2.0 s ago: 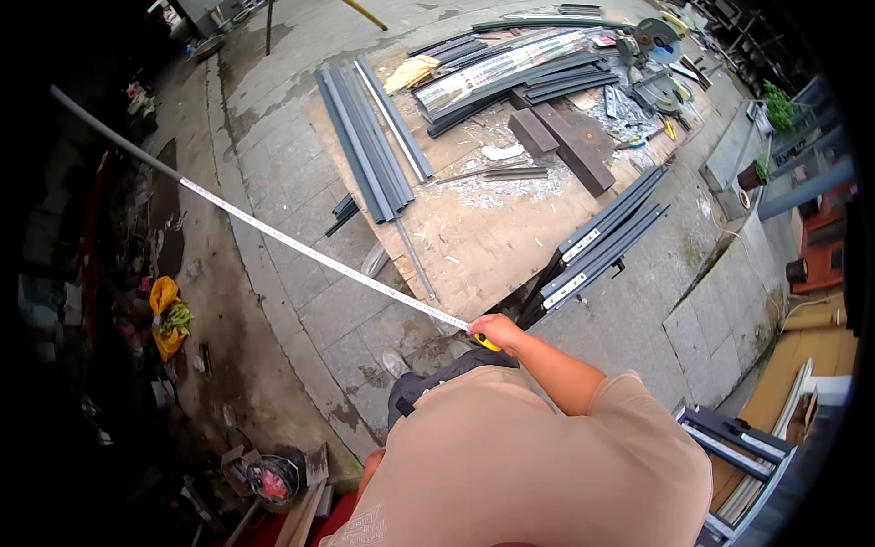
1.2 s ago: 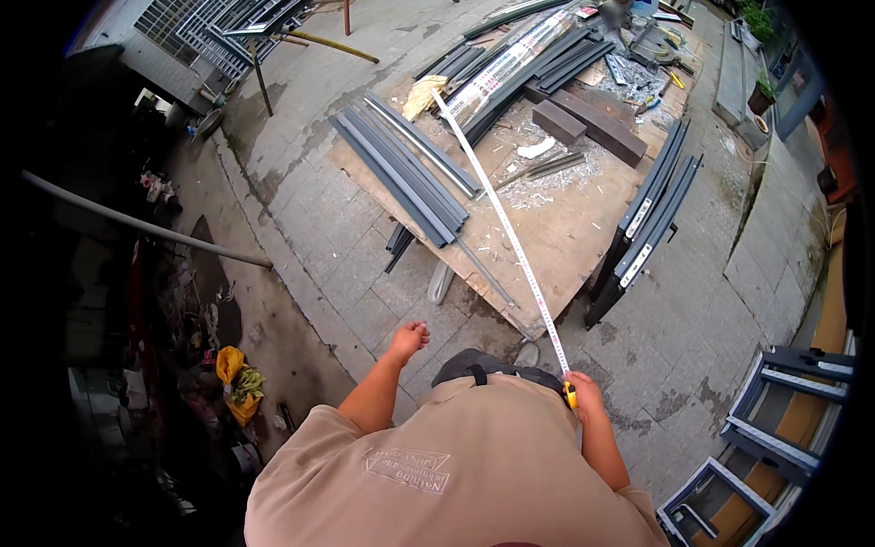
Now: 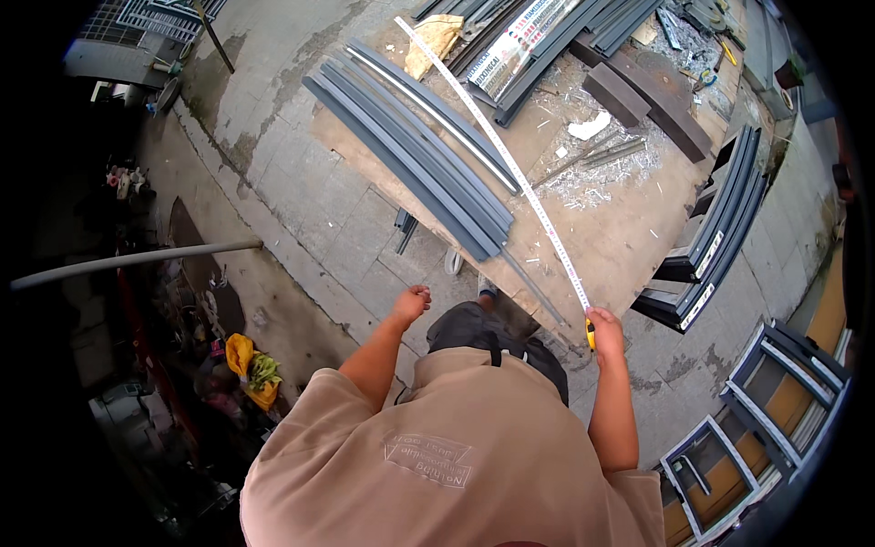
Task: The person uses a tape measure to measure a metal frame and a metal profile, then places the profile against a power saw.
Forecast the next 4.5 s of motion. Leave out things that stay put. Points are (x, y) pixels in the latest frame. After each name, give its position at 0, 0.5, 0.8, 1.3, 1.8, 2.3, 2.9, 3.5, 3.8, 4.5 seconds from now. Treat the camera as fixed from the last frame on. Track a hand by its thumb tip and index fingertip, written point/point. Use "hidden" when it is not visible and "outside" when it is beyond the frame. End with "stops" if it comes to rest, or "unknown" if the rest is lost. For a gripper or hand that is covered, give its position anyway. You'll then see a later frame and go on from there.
yellow tape measure: (592, 335) (571, 261) (560, 237) (560, 242) (557, 242) (557, 241) (577, 271) (577, 366) (592, 380) (596, 448)
gray aluminum profile: (443, 109) (443, 109) (443, 109) (443, 109) (443, 109) (443, 109) (444, 114) (459, 119) (490, 127) (487, 384)
left hand: (432, 294)/(433, 294) (424, 312)/(426, 312) (417, 312)/(420, 313) (417, 309)/(420, 309) (414, 308)/(417, 307) (415, 298)/(419, 296) (481, 160)/(496, 144) (492, 162)/(506, 151) (523, 160)/(536, 140) outside
right hand: (589, 311)/(585, 315) (563, 238)/(561, 243) (553, 215)/(552, 220) (554, 219)/(555, 224) (552, 218)/(554, 222) (552, 218)/(553, 222) (572, 246)/(569, 251) (582, 343)/(573, 345) (600, 358)/(591, 358) (605, 427)/(600, 418)

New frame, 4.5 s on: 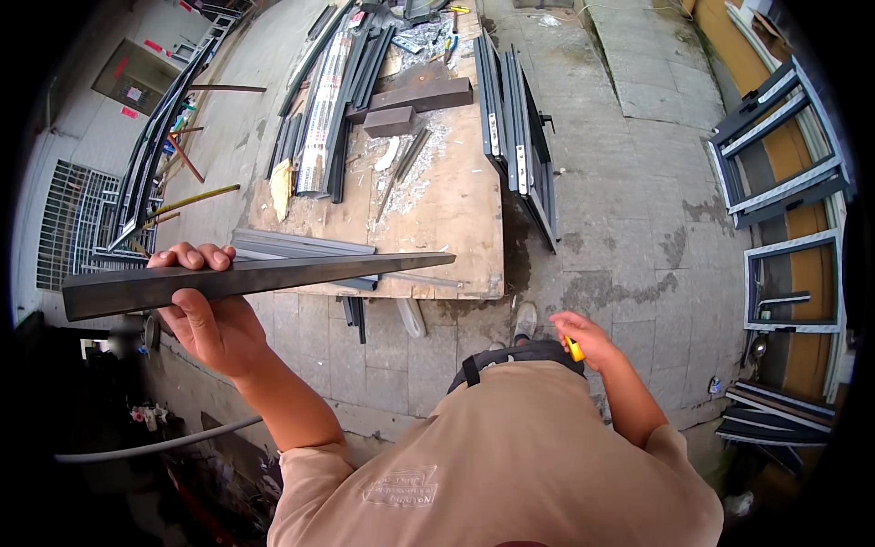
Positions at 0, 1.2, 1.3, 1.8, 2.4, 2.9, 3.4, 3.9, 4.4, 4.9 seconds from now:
yellow tape measure: (574, 349) (719, 326) (720, 323) (744, 280) (743, 213) (740, 157) (717, 107) (691, 57) (663, 26) (642, 15)
gray aluminum profile: (260, 276) (682, 250) (683, 248) (711, 208) (723, 116) (729, 73) (703, 28) outside outside outside
gray aluminum profile: hidden (680, 251) (682, 249) (713, 197) (711, 149) (711, 111) (696, 80) (678, 36) (642, 8) outside
left hand: (176, 299)/(168, 254) (650, 214)/(668, 215) (648, 211)/(670, 212) (668, 151)/(690, 163) (697, 94)/(715, 109) (712, 60)/(720, 71) (696, 28)/(704, 40) outside outside outside
right hand: (557, 322)/(551, 322) (706, 327)/(713, 313) (707, 326)/(714, 311) (730, 279)/(739, 264) (729, 215)/(735, 198) (731, 158)/(732, 147) (708, 108)/(709, 102) (681, 56)/(684, 52) (655, 27)/(656, 23) (637, 17)/(635, 13)

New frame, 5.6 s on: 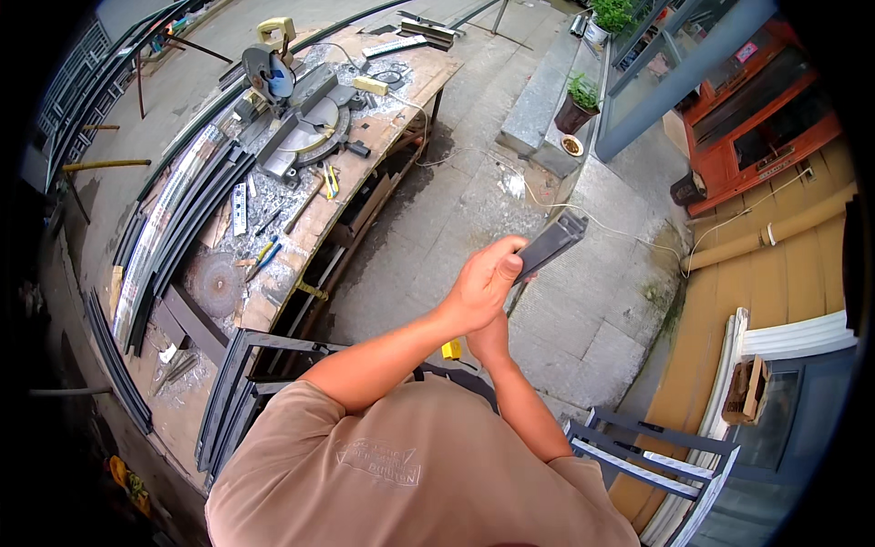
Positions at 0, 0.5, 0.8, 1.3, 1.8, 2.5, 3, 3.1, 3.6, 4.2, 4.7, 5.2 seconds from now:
yellow tape measure: (451, 349) (404, 222) (404, 222) (404, 222) (404, 222) (404, 227) (476, 239) (489, 231) (500, 178) (448, 159) (539, 100) (521, 146)
gray aluminum profile: (536, 254) (559, 257) (510, 246) (443, 283) (415, 290) (400, 285) (412, 250) (417, 239) (444, 190) (411, 167) (342, 203) (330, 179)
gray aluminum profile: (541, 258) (559, 257) (510, 246) (443, 283) (415, 290) (400, 285) (412, 250) (417, 239) (446, 188) (423, 165) (505, 118) (429, 180)
left hand: (518, 257)/(534, 258) (339, 306)/(344, 301) (391, 350)/(393, 354) (384, 288)/(390, 291) (380, 295)/(381, 297) (388, 290)/(386, 292) (419, 249)/(415, 248) (424, 235)/(421, 235) (463, 171)/(458, 176) (429, 168)/(417, 155) (346, 193)/(345, 194) (346, 165)/(324, 160)
right hand: (456, 310)/(468, 292) (531, 262)/(534, 265) (503, 241)/(503, 251) (482, 263)/(481, 272) (443, 279)/(455, 289) (408, 240)/(402, 236) (480, 256)/(482, 254) (491, 248)/(493, 247) (480, 189)/(483, 194) (446, 187)/(441, 179) (541, 71)/(534, 79) (522, 133)/(515, 143)

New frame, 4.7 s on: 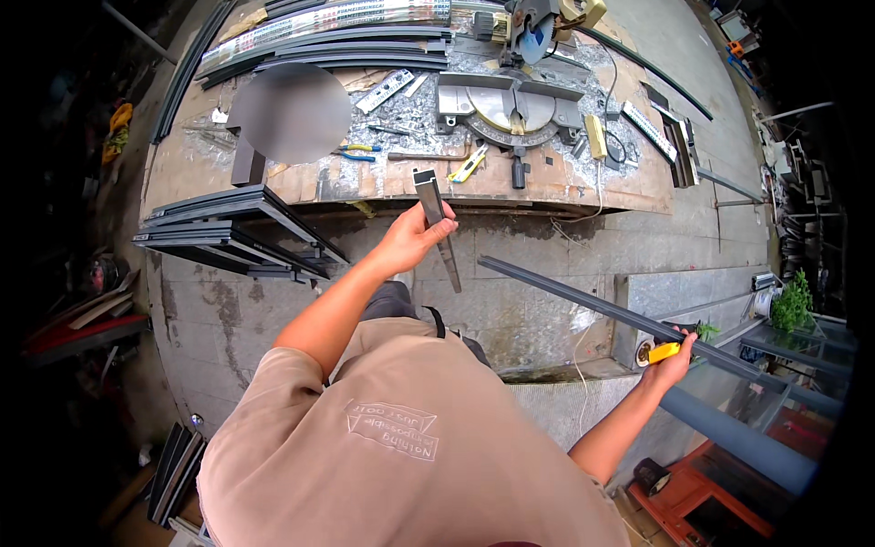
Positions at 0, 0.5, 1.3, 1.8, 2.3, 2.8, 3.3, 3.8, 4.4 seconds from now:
yellow tape measure: (663, 351) (607, 352) (531, 351) (509, 316) (514, 337) (508, 337) (505, 339) (497, 330) (487, 321)
gray aluminum profile: (437, 223) (439, 214) (480, 241) (486, 245) (479, 251) (483, 254) (487, 263) (488, 255) (480, 240)
gray aluminum profile: (632, 319) (532, 266) (507, 263) (504, 258) (504, 260) (507, 260) (504, 262) (497, 254) (488, 239)
left hand: (449, 223)/(450, 219) (461, 232)/(463, 183) (511, 254)/(509, 224) (511, 251)/(508, 222) (479, 216)/(497, 212) (462, 196)/(501, 213) (466, 198)/(504, 219) (480, 189)/(499, 207) (458, 163)/(478, 185)
right hand: (696, 336)/(686, 329) (625, 336)/(611, 336) (540, 320)/(536, 325) (497, 294)/(506, 276) (509, 308)/(512, 289) (507, 306)/(508, 288) (506, 305)/(504, 286) (493, 301)/(502, 284) (486, 294)/(496, 293)

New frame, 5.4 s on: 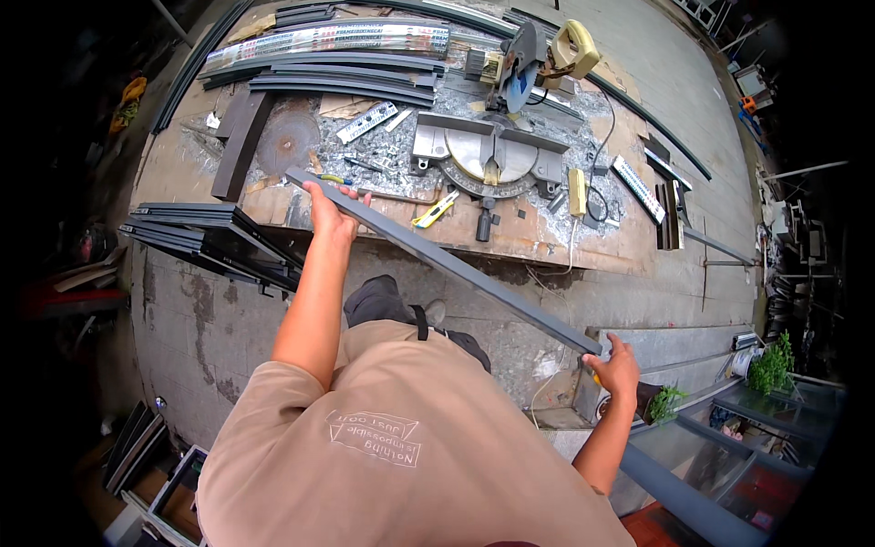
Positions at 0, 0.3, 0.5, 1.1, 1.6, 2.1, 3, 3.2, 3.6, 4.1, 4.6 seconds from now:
yellow tape measure: (597, 377) (648, 359) (621, 346) (533, 331) (541, 295) (581, 276) (549, 287) (538, 294) (520, 297) stops
gray aluminum profile: (440, 260) (417, 237) (406, 207) (431, 157) (420, 132) stops
gray aluminum profile: (443, 257) (417, 235) (406, 204) (431, 156) (420, 132) stops
left hand: (303, 183)/(336, 188) (255, 205)/(287, 198) (251, 203)/(282, 193) (316, 156)/(337, 159) (343, 151)/(345, 164) (376, 337)/(377, 337) (428, 324)/(430, 328) (428, 314)/(423, 320) (421, 309)/(412, 315) (429, 313)/(421, 320) (430, 314)/(421, 321)
right hand: (586, 360)/(613, 336) (647, 341)/(656, 339) (619, 319)/(626, 320) (517, 302)/(533, 307) (519, 271)/(523, 277) (555, 262)/(559, 264) (522, 282)/(528, 284) (513, 289)/(518, 290) (498, 294)/(504, 295) stops

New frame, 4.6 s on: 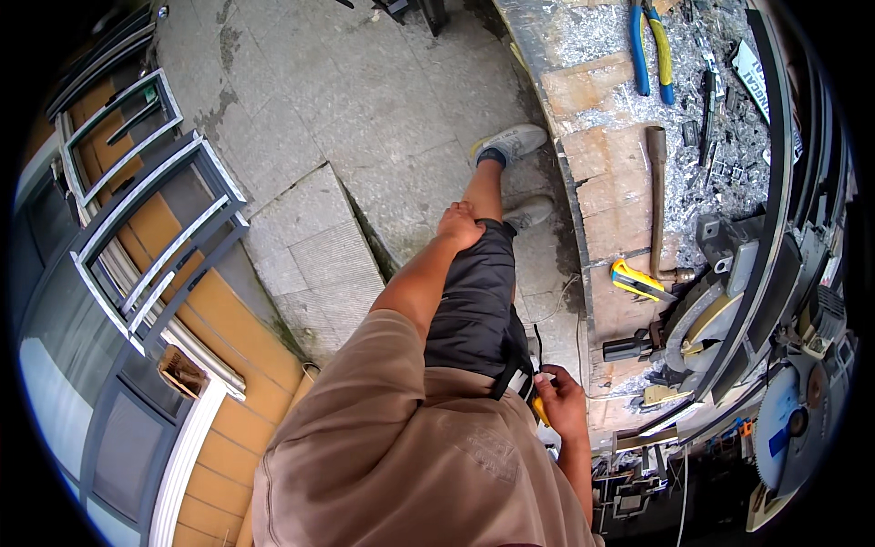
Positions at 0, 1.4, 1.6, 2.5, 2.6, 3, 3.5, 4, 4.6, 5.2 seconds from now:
yellow tape measure: (540, 409) (539, 382) (534, 376) (519, 399) (525, 403) (579, 409) (591, 425) (616, 434) (626, 409) (633, 443)
left hand: (481, 223)/(467, 209) (504, 211)/(485, 189) (489, 214)/(479, 213) (480, 275)/(478, 253) (487, 293)/(490, 267) (559, 414)/(575, 394) (596, 411)/(605, 397) (610, 446)/(622, 418) (632, 388)/(640, 381) (739, 112)/(719, 115)
right hand: (539, 378)/(543, 373) (528, 353)/(540, 348) (521, 348)/(535, 342) (515, 369)/(516, 356) (527, 375)/(525, 362) (601, 402)/(597, 384) (563, 455)/(614, 416) (627, 453)/(627, 409) (623, 430)/(621, 396) (629, 413)/(621, 414)

